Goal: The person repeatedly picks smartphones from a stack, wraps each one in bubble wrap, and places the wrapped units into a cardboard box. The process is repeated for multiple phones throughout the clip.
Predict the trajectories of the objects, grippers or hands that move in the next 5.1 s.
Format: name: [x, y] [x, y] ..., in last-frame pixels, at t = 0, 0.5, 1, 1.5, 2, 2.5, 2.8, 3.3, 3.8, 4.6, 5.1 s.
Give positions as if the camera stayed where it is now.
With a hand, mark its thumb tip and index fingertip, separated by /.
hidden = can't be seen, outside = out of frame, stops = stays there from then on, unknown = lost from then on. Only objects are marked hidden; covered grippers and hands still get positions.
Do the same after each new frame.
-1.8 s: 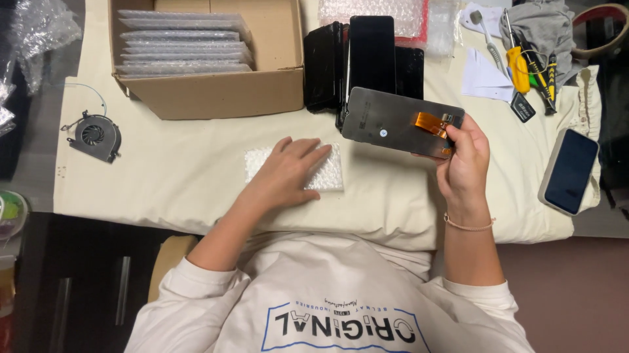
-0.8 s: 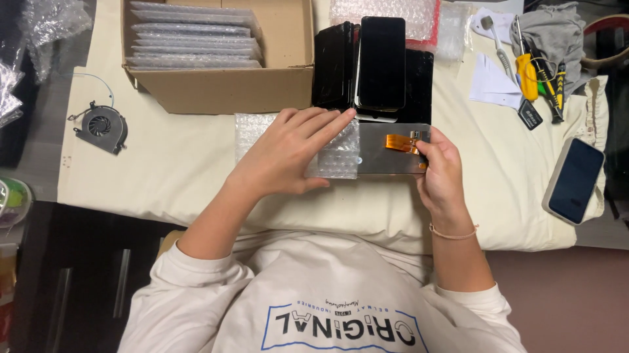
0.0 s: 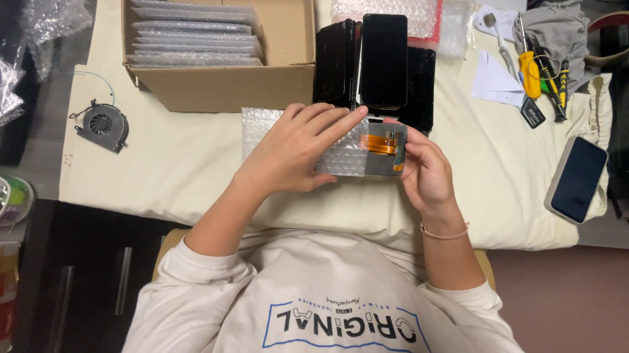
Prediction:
phone screen with grey back and wide orange flex cable: [352, 148] [333, 151] [325, 151] [322, 152] [322, 162] [323, 152] [326, 140] outside outside [206, 2] [207, 1]
clear bubble wrap pouch: [305, 142] [311, 144] [313, 144] [320, 149] [320, 162] [323, 151] [325, 139] outside outside outside outside
left hand: [331, 183]/[367, 110] [334, 183]/[377, 115] [335, 181]/[378, 117] [340, 187]/[385, 123] [340, 196]/[363, 113] [267, 135]/[281, 128] [268, 127]/[274, 124] outside outside outside/[151, 8] outside
right hand: [408, 145]/[388, 120] [388, 152]/[385, 134] [377, 159]/[376, 142] [369, 166]/[372, 140] [350, 175]/[348, 169] [370, 156]/[370, 143] [382, 143]/[381, 141] outside outside outside [271, 0]/outside

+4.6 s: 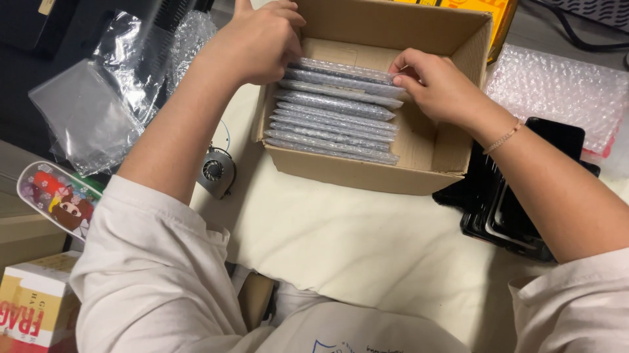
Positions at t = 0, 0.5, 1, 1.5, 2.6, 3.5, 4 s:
phone screen with grey back and black flex cable: [564, 207] [564, 207] [564, 207] [564, 207] [564, 207] [563, 208] [588, 211]
clear bubble wrap pouch: [560, 96] [560, 96] [562, 98] [553, 93] [461, 235] [433, 266] [427, 267]
left hand: [268, 59]/[286, 73] [296, 61]/[314, 53] [602, 89]/[562, 57] [618, 51]/[554, 53] [475, 316]/[483, 250] [431, 304]/[491, 268] [425, 304]/[472, 258]
right hand: [396, 78]/[395, 79] [428, 103]/[406, 67] outside [618, 123]/[614, 111] [502, 298]/[515, 270] [557, 240]/[566, 244] [606, 252]/[604, 249]

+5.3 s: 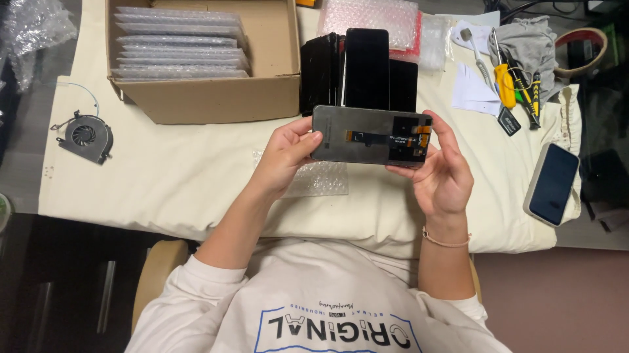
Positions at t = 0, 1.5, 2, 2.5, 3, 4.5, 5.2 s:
phone screen with grey back and black flex cable: [371, 136] [390, 153] [365, 150] [372, 145] [348, 140] [354, 158] [227, 8]
clear bubble wrap pouch: [303, 175] [296, 138] [312, 141] [329, 138] [333, 136] [354, 157] [216, 3]
left hand: [322, 135]/[332, 118] [327, 183]/[356, 106] [346, 189]/[380, 111] [285, 153]/[289, 136] [286, 146]/[289, 127] [303, 160]/[299, 156] outside
right hand: [449, 149]/[431, 114] [424, 156]/[440, 131] [411, 151]/[411, 130] [416, 152]/[416, 133] [406, 157]/[403, 140] [404, 159]/[417, 148] outside

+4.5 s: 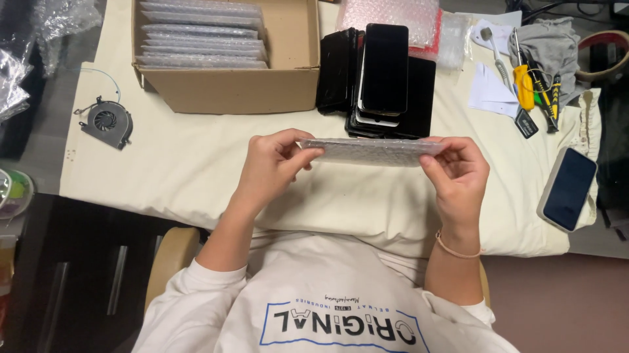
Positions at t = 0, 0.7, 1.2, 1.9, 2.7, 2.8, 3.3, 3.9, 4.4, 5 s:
phone screen with grey back and black flex cable: [370, 152] outside outside [208, 3] hidden hidden hidden hidden hidden hidden
clear bubble wrap pouch: [370, 151] outside outside [208, 2] outside stops
clear bubble wrap pouch: [390, 18] [390, 18] [390, 18] [390, 18] [390, 18] [390, 18] [398, 13] outside [374, 135] [320, 149]
left hand: [319, 152]/[315, 148] outside outside outside/[162, 6] outside [320, 10]/outside outside outside [322, 155]/[320, 114] [312, 178]/[335, 124]
right hand: [420, 155]/[434, 144] outside outside [251, 3]/[251, 9] [322, 25]/outside outside [437, 29]/[441, 22] outside [402, 171]/[400, 141] [401, 143]/[395, 135]

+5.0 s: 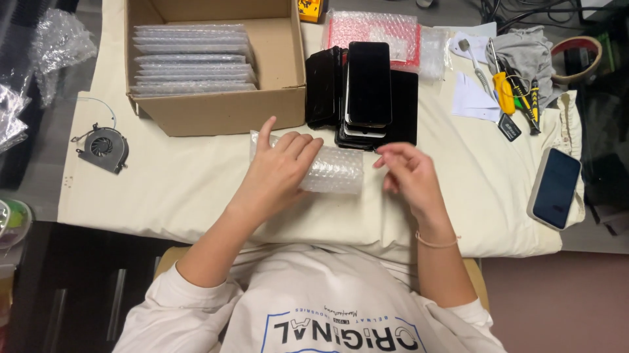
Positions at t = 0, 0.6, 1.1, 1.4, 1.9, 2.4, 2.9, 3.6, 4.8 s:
black phone screen with frame and exposed silver back: [370, 83] [371, 85] [387, 94] [392, 95] [366, 141] [375, 146] [408, 146] [395, 158] [371, 152]
clear bubble wrap pouch: [308, 165] [292, 158] [295, 162] [304, 175] [306, 189] [306, 189] [302, 175] [281, 148] [318, 145]
left hand: [303, 193]/[321, 141] [287, 181]/[301, 134] [297, 189]/[305, 136] [309, 207]/[317, 151] [312, 128]/[326, 118] [298, 131]/[323, 118] [326, 205]/[329, 139] [301, 184]/[326, 118] [259, 132]/[271, 122]
right hand: [386, 155]/[380, 147] [388, 112]/[394, 113] [408, 117]/[407, 118] [417, 119]/[417, 121] [404, 148]/[405, 141] [438, 147]/[427, 125] [467, 155]/[459, 134] [452, 159]/[442, 138] [426, 159]/[418, 137]

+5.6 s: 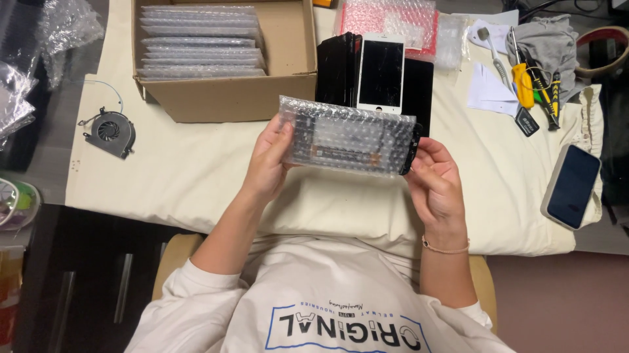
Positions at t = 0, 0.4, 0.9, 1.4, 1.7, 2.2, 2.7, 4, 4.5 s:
black phone screen with frame and exposed silver back: [356, 140] [353, 143] [348, 147] [348, 154] [345, 154] [251, 27] outside hidden hidden
clear bubble wrap pouch: [345, 135] [352, 141] [349, 146] [349, 153] [346, 153] [263, 31] outside [190, 10] [190, 10]
left hand: [289, 124]/[302, 111] [292, 128]/[306, 113] [283, 131]/[291, 115] [287, 138]/[300, 134] [289, 148]/[292, 136] [176, 21]/[174, 16] outside [244, 21]/[250, 1] outside
right hand: [415, 162]/[420, 142] [407, 165]/[418, 145] [396, 166]/[401, 151] [396, 146]/[399, 146] [390, 146]/[391, 144] [321, 23]/[317, 11] outside [302, 34]/[268, 4] [440, 27]/[435, 17]

